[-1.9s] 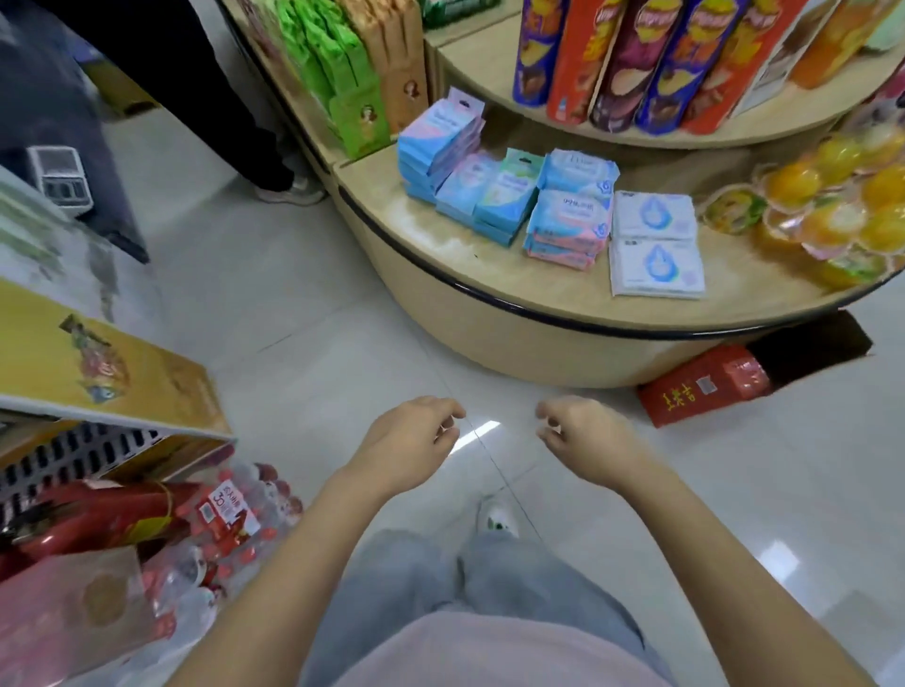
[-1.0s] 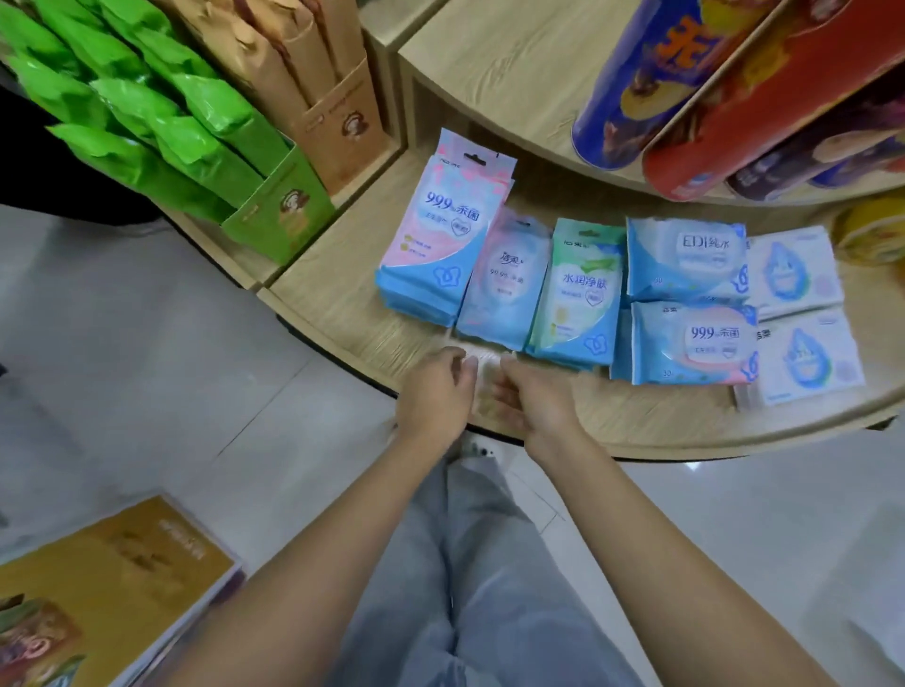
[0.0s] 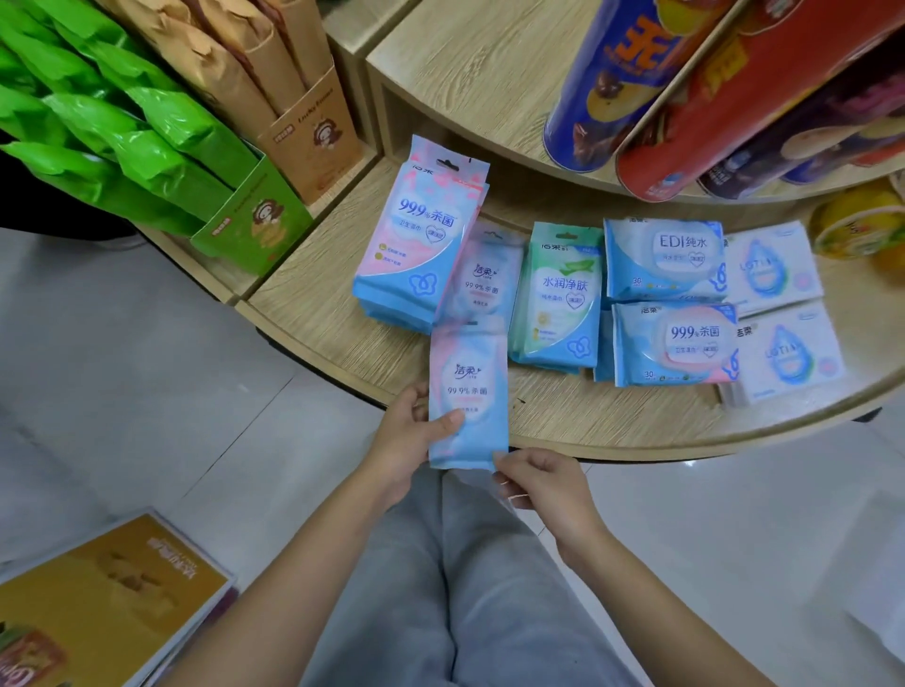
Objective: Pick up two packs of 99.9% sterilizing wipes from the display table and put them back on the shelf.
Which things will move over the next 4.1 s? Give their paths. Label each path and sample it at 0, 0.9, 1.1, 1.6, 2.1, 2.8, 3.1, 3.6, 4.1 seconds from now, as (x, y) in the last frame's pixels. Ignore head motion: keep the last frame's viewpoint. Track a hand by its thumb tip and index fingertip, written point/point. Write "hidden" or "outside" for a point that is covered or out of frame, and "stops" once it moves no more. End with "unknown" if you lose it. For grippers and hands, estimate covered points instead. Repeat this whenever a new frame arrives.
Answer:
pastel pink-blue 99.9% sterilizing wipes pack: (468, 397) (373, 402) (372, 402) (379, 402) (401, 402) (720, 590) outside outside hidden
pastel pink-blue 99.9% sterilizing wipes pack: (484, 280) (484, 284) (483, 288) (469, 342) (496, 411) outside outside hidden hidden
left hand: (460, 419)/(448, 394) (359, 441)/(351, 401) (350, 436)/(350, 402) (363, 440)/(363, 402) (385, 447)/(382, 397) outside/(714, 592) outside outside outside
right hand: (498, 451)/(495, 467) (473, 325)/(474, 341) (474, 332)/(473, 344) (455, 388)/(471, 384) (476, 471)/(501, 422) outside outside outside outside

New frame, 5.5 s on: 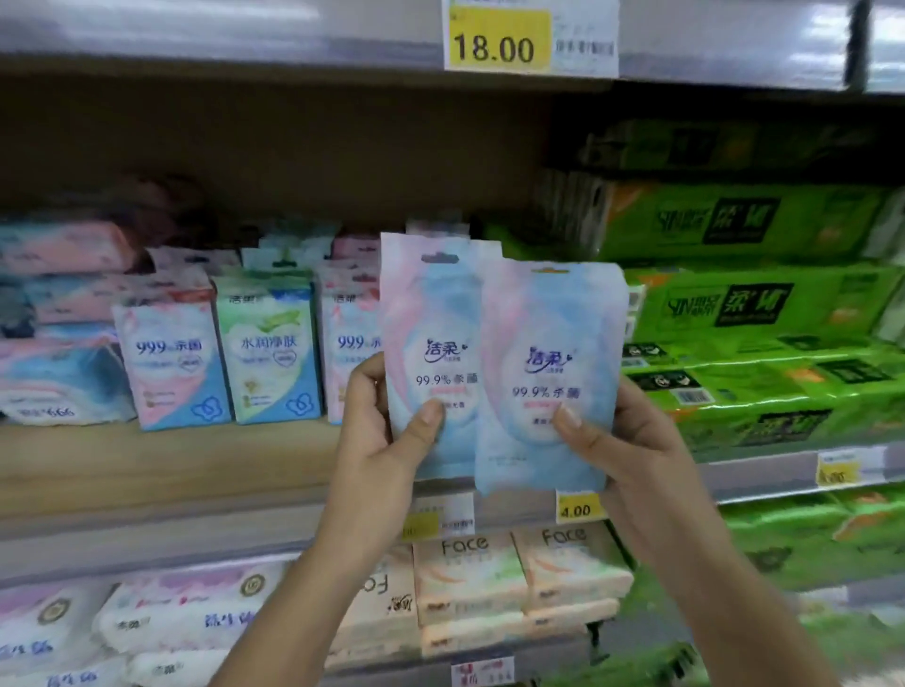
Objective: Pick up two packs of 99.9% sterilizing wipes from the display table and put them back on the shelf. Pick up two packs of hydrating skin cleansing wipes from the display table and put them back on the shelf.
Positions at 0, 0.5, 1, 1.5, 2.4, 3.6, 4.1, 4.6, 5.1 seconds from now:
pastel pink-blue 99.9% sterilizing wipes pack: (434, 354) (446, 264) (455, 283) (455, 273) (447, 278) hidden hidden hidden hidden
pastel pink-blue 99.9% sterilizing wipes pack: (549, 375) (468, 365) (460, 373) (459, 359) (452, 338) (445, 338) (445, 338) hidden hidden
left hand: (438, 403)/(412, 360) (487, 391)/(423, 331) (459, 391)/(407, 329) (456, 396)/(415, 336) (431, 360)/(402, 312) (379, 390)/(365, 358) outside unknown
right hand: (563, 420)/(548, 365) (459, 397)/(483, 356) (467, 396)/(495, 344) (471, 391)/(491, 347) (463, 368)/(503, 325) (434, 405)/(429, 392) (325, 675)/outside unknown

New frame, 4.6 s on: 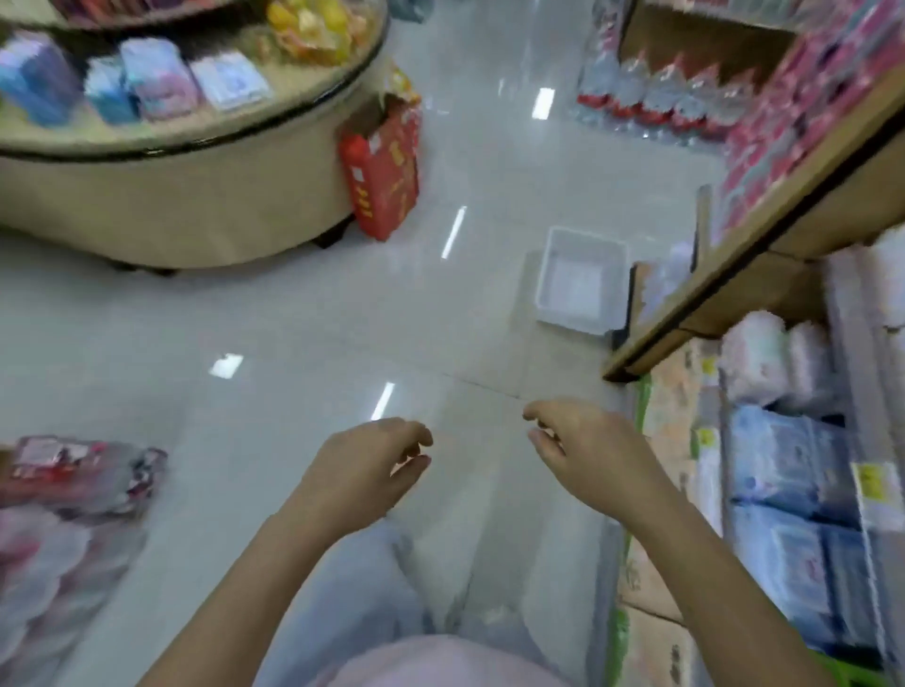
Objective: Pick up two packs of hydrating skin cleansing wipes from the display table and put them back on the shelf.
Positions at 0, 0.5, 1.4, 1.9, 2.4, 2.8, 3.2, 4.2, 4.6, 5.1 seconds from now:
green hydrating cleansing wipes pack: (107, 79) (107, 79) (107, 79) (107, 79) (104, 75) (77, 86) (57, 94) (2, 37) outside outside
green hydrating cleansing wipes pack: hidden hidden hidden hidden hidden (115, 83) (118, 95) (61, 38) outside outside
left hand: (430, 443)/(437, 430) (119, 305)/(131, 300) (51, 122)/(60, 127) (57, 66)/(55, 63) (106, 83)/(101, 86) (76, 93)/(70, 94) (57, 103)/(51, 104) (12, 51)/(8, 57) outside outside
right hand: (530, 414)/(517, 397) (260, 303)/(259, 295) (106, 59)/(107, 65) (76, 56)/(92, 58) (97, 85)/(119, 91) (102, 86)/(130, 97) (102, 103)/(136, 105) (62, 48)/(64, 33) outside outside

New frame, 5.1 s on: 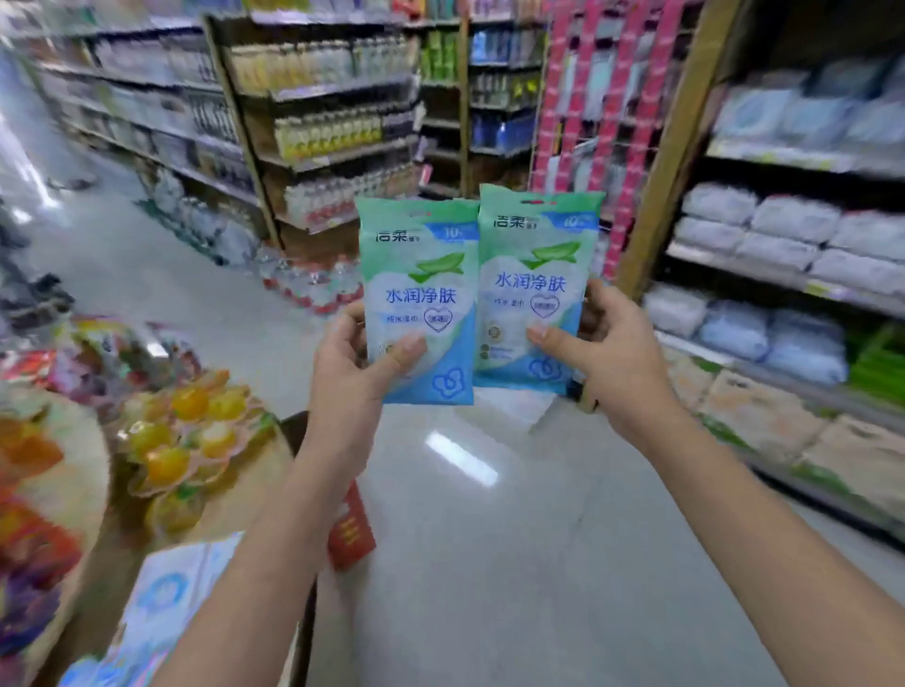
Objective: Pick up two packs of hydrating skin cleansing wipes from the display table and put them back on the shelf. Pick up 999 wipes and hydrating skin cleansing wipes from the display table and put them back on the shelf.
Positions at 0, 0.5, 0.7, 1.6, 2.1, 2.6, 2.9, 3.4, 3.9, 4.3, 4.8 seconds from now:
green hydrating cleansing wipes pack: (419, 302) outside outside outside outside outside outside outside hidden hidden hidden
green hydrating cleansing wipes pack: (534, 290) outside outside outside outside outside outside outside outside outside hidden
left hand: (438, 335)/(419, 307) outside/(899, 128) outside outside outside outside outside outside outside (866, 158)/(875, 151) (767, 384)/(751, 379)
right hand: (545, 325)/(560, 292) outside outside outside outside outside outside outside outside (886, 166)/(886, 162) (747, 327)/(739, 331)

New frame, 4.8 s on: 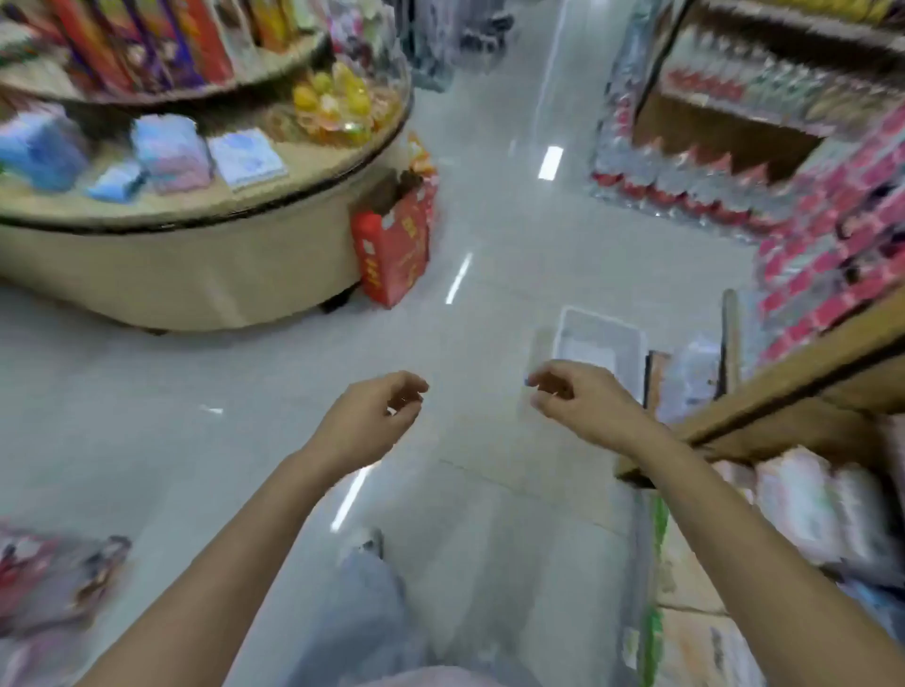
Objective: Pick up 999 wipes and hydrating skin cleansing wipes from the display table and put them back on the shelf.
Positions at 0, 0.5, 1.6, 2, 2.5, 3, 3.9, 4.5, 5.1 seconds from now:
green hydrating cleansing wipes pack: (116, 181) (116, 181) (116, 181) (123, 172) (131, 180) (117, 174) (133, 172) (226, 386) (485, 649)
pink and blue 999 wipes pack: (35, 135) (35, 135) (35, 135) (47, 125) (48, 133) (14, 142) (115, 104) (267, 300) (581, 536)
left hand: (404, 405)/(416, 393) (91, 345)/(107, 338) (18, 170)/(23, 169) (22, 109)/(17, 122) (39, 125)/(19, 124) (1, 131)/outside (86, 90)/(118, 101) (241, 290)/(272, 291) (571, 521)/(602, 526)
right hand: (518, 387)/(511, 382) (237, 331)/(240, 331) (110, 158)/(122, 163) (99, 168)/(142, 189) (114, 183)/(154, 180) (105, 176)/(124, 177) (122, 170)/(146, 176) (218, 375)/(241, 398) (479, 628)/(494, 659)

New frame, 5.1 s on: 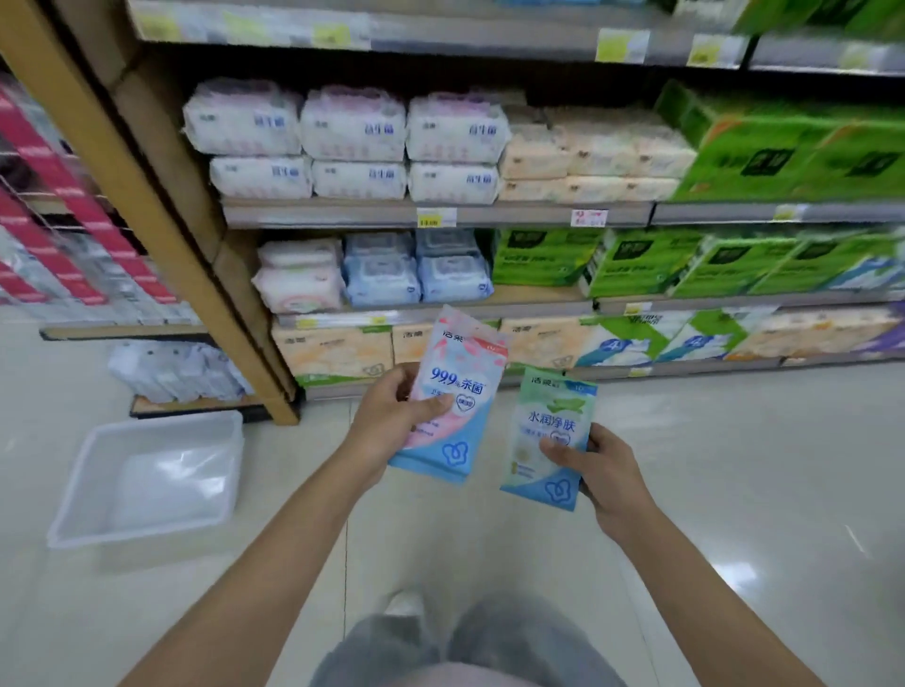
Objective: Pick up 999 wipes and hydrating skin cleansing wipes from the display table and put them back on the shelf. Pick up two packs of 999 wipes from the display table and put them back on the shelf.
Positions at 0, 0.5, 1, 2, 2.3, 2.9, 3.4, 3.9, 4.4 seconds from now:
green hydrating cleansing wipes pack: (550, 439) (592, 215) outside outside outside outside outside hidden hidden
pink and blue 999 wipes pack: (451, 395) (516, 160) outside outside outside outside outside hidden hidden
left hand: (451, 403)/(439, 382) (516, 162)/(502, 150) (507, 7)/outside outside outside outside (421, 88)/(418, 97) (448, 394)/(435, 400) outside
right hand: (542, 449)/(548, 433) (586, 216)/(590, 212) outside outside outside outside (462, 110)/(458, 109) (443, 340)/(433, 346) outside

